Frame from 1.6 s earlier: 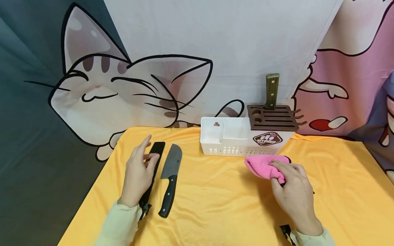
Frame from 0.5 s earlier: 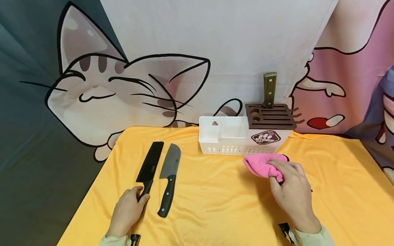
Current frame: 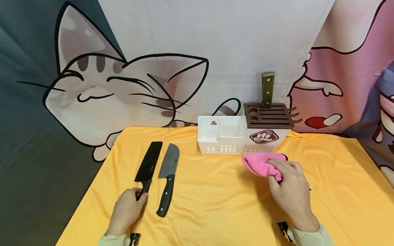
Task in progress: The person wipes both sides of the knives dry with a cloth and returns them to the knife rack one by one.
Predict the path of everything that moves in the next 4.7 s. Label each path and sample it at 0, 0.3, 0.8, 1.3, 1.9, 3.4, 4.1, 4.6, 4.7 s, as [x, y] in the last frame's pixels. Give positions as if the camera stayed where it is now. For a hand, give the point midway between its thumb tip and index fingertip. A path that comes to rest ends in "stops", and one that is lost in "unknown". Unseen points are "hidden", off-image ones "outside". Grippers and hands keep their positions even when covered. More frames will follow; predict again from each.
all-black kitchen knife: [147, 172] [146, 171] [144, 169] [145, 162] [171, 161] [219, 179] [226, 179] stops
pink cloth: [263, 165] [264, 165] [264, 165] [265, 162] [261, 161] [229, 184] [225, 186] [233, 179] [235, 177]
left hand: [143, 195] [141, 193] [139, 188] [140, 183] [163, 187] [200, 205] [206, 205] [209, 204] [210, 203]
right hand: [271, 167] [271, 167] [271, 167] [272, 166] [269, 166] [233, 196] [225, 197] [234, 184] [238, 183]

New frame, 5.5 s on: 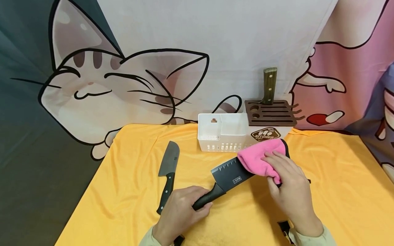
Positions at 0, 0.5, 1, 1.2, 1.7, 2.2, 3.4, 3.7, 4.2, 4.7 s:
all-black kitchen knife: [228, 178] [226, 175] [223, 172] [222, 172] [228, 177] [230, 177] [228, 176] [225, 173] stops
pink cloth: [263, 158] [261, 161] [250, 170] [243, 175] [234, 180] [234, 177] [264, 160] [267, 161] [274, 159] [272, 158]
left hand: [210, 202] [207, 199] [206, 197] [207, 198] [210, 201] [212, 202] [208, 199] [205, 197] [202, 195] [202, 191]
right hand: [267, 166] [265, 169] [253, 179] [245, 184] [237, 189] [237, 185] [268, 168] [274, 169] [285, 165] [282, 164]

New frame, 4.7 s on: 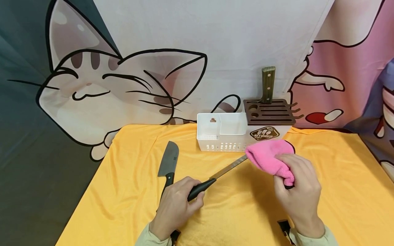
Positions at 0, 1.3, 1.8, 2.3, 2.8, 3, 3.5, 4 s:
pink cloth: [271, 158] [227, 186] [229, 186] [235, 174] [251, 161] [257, 157] [259, 158] [246, 168]
right hand: [281, 164] [228, 198] [227, 194] [240, 181] [254, 168] [259, 165] [260, 167] [245, 178]

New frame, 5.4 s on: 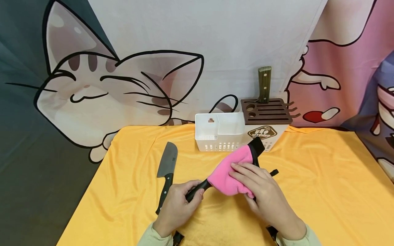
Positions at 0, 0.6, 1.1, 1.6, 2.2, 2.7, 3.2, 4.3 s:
all-black kitchen knife: [223, 174] [225, 177] [222, 175] [218, 170] [217, 167] [217, 169] [212, 159] [224, 95]
pink cloth: [235, 173] [250, 160] [258, 156] [250, 162] [238, 174] [243, 173] [251, 170] [249, 170]
left hand: [205, 191] [205, 191] [202, 190] [199, 187] [199, 188] [196, 187] [183, 176] [190, 91]
right hand: [239, 181] [251, 168] [259, 165] [248, 170] [241, 182] [245, 180] [257, 172] [254, 172]

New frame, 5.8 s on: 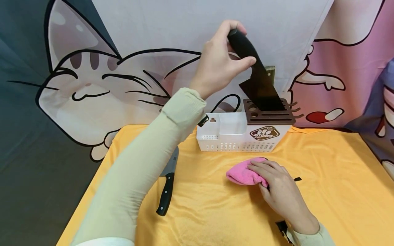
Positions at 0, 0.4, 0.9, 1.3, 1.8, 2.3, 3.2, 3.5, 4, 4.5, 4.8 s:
all-black kitchen knife: [259, 81] [268, 83] [281, 94] [284, 100] [283, 103] stops
left hand: [250, 45] [274, 41] [301, 49] [300, 69] [295, 79] [273, 74] [179, 110] [167, 139] [168, 176] [167, 191] [167, 193]

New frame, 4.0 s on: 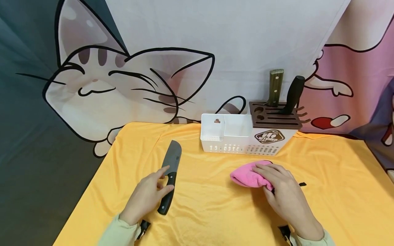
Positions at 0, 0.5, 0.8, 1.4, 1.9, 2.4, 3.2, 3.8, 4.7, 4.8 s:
silver knife with black riveted handle: [171, 173] [172, 172] [172, 172] [172, 170] [171, 166] [175, 157] [200, 160] [218, 172] [230, 183] [230, 183]
pink cloth: [252, 175] [252, 175] [253, 175] [253, 175] [253, 174] [255, 173] [262, 164] [273, 158] [247, 171] [244, 174]
left hand: [171, 176] [169, 190] [169, 192] [169, 188] [168, 184] [170, 176] [192, 182] [206, 194] [219, 200] [219, 201]
right hand: [257, 175] [257, 175] [257, 176] [257, 175] [258, 175] [259, 173] [273, 166] [285, 162] [255, 182] [251, 184]

